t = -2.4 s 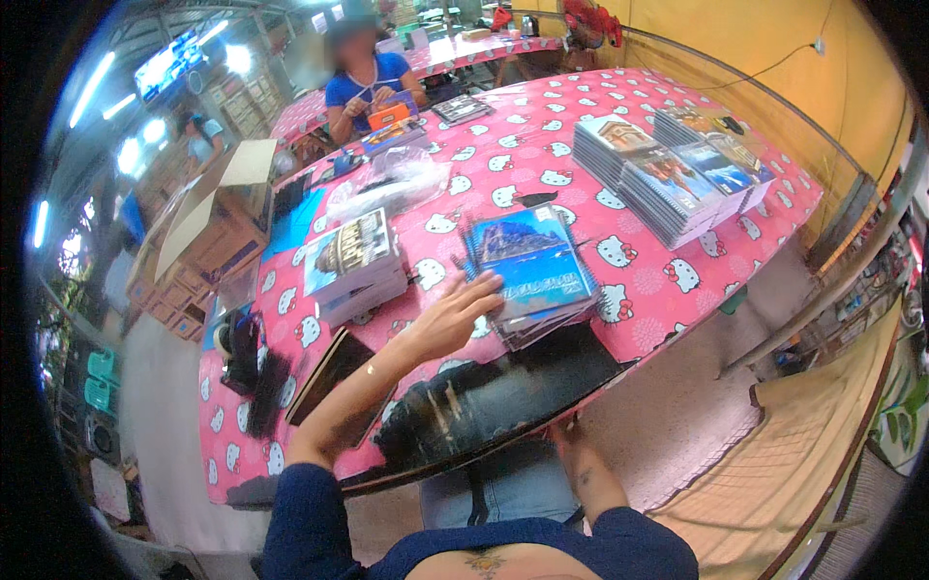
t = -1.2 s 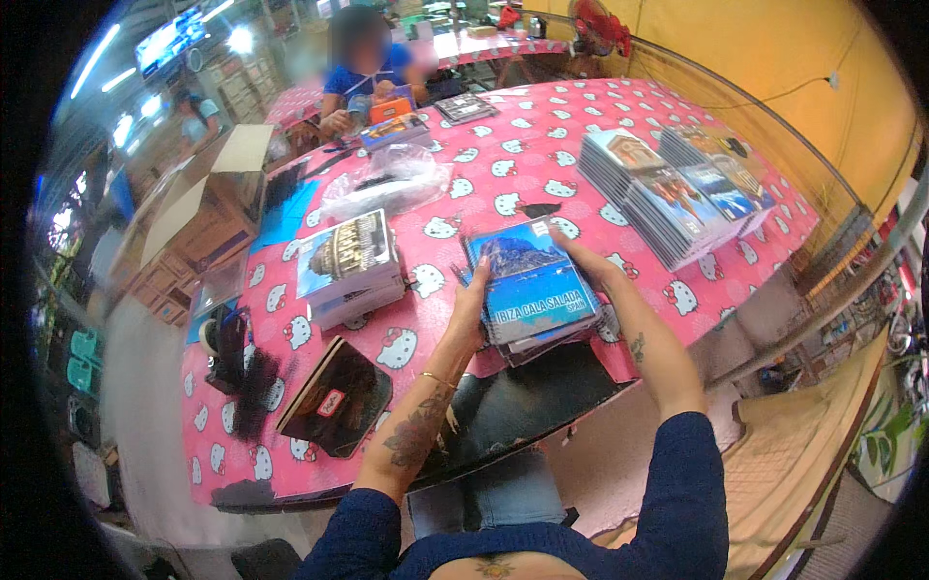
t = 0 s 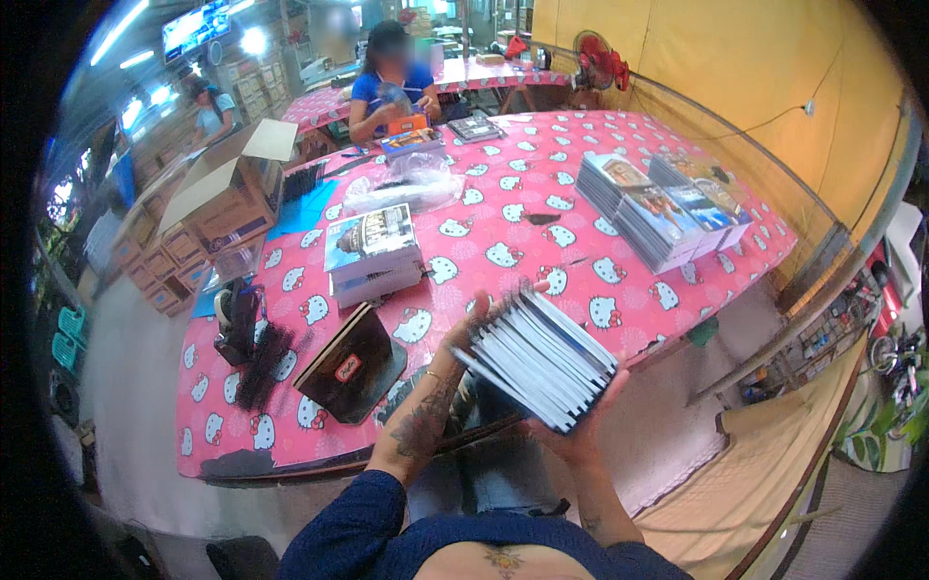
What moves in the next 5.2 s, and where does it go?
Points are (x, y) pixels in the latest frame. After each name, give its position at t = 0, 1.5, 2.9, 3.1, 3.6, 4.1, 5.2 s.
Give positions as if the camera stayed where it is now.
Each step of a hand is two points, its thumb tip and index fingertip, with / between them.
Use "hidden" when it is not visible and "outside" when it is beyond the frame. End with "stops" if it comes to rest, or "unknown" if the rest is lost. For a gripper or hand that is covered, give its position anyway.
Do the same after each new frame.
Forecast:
stack of blue spiral notebooks: (537, 357) (543, 343) (537, 279) (529, 280) stops
dark binding stand with red label: (350, 365) (350, 365) (350, 365) (350, 365) (428, 382) (421, 394) (421, 394)
notebook with domed building cover: (369, 235) (369, 235) (369, 235) (369, 235) (366, 233) (370, 219) (457, 316)
left hand: (470, 292)/(535, 280) (498, 242)/(520, 248) (518, 269)/(506, 277) (454, 309)/(430, 280) (385, 276)/(385, 263) (360, 238)/(364, 223) (409, 308)/(424, 288)
right hand: (530, 423)/(626, 367) (533, 401)/(617, 346) (555, 245)/(549, 270) (583, 228)/(582, 226) (444, 367)/(426, 342) (431, 344)/(445, 290) (468, 338)/(470, 317)

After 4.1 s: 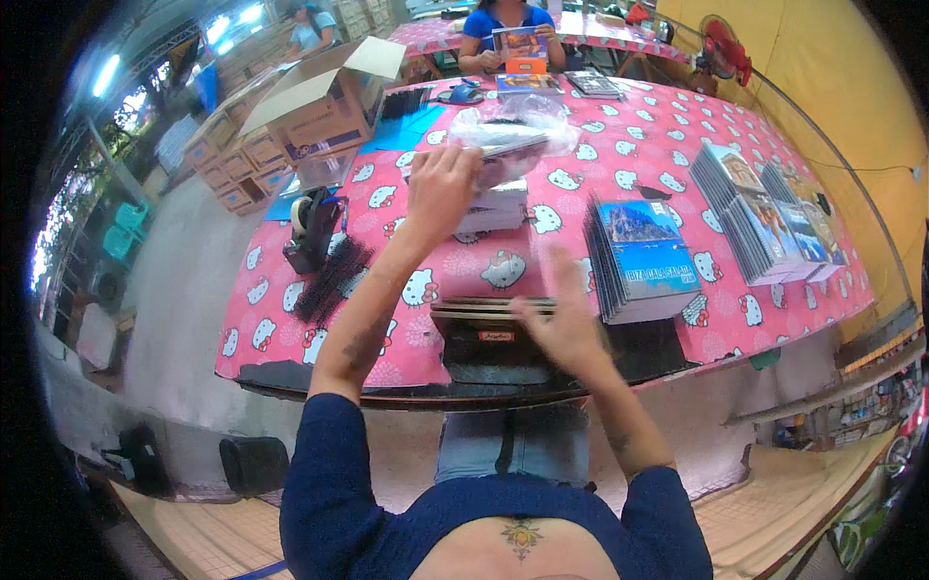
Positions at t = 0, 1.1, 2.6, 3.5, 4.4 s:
notebook with domed building cover: (486, 151) (561, 278) (501, 304) (476, 314) (484, 308)
black spiral coil: hidden hidden (355, 276) (398, 333) (388, 307)
left hand: (473, 169)/(481, 153) (522, 257)/(544, 240) (358, 275)/(352, 270) (407, 299)/(405, 276) (425, 307)/(420, 294)
right hand: (527, 297)/(557, 245) (564, 300)/(571, 278) (577, 311)/(587, 290) (458, 319)/(452, 296) (444, 301)/(448, 293)

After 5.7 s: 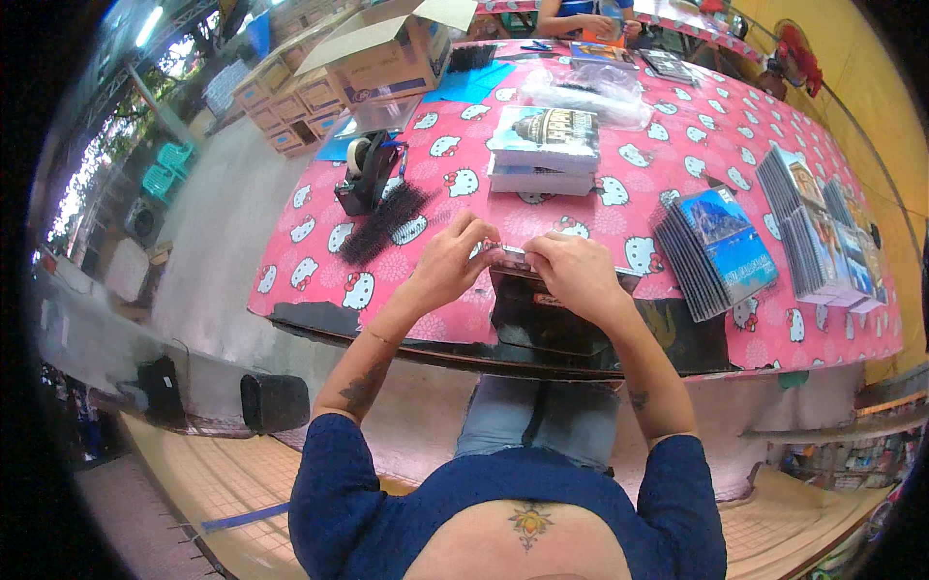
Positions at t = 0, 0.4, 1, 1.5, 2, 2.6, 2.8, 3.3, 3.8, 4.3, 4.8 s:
notebook with domed building cover: (563, 270) (571, 268) (558, 272) (559, 275) (548, 279) (544, 289) (544, 286) (542, 280) (544, 281) (543, 285) (551, 283)
black spiral coil: (453, 246) (466, 244) (485, 247) (501, 252) (511, 256) (504, 268) (513, 265) (527, 262) (537, 264) stops
left hand: (498, 256)/(498, 228) (530, 299)/(496, 239) (548, 312)/(530, 251) (556, 319)/(539, 256) (547, 330)/(538, 265) (551, 364)/(562, 308) (555, 370)/(570, 315) (576, 343)/(588, 281) (606, 310)/(611, 249) (602, 326)/(603, 266) (602, 293)/(600, 278)
right hand: (531, 257)/(535, 254) (537, 261)/(534, 254) (560, 273)/(560, 263) (569, 288)/(569, 240) (576, 287)/(580, 278) (586, 298)/(582, 285) (585, 297)/(579, 283) (583, 297)/(577, 287) (585, 303)/(582, 288) (584, 303)/(583, 280) (609, 304)/(612, 293)

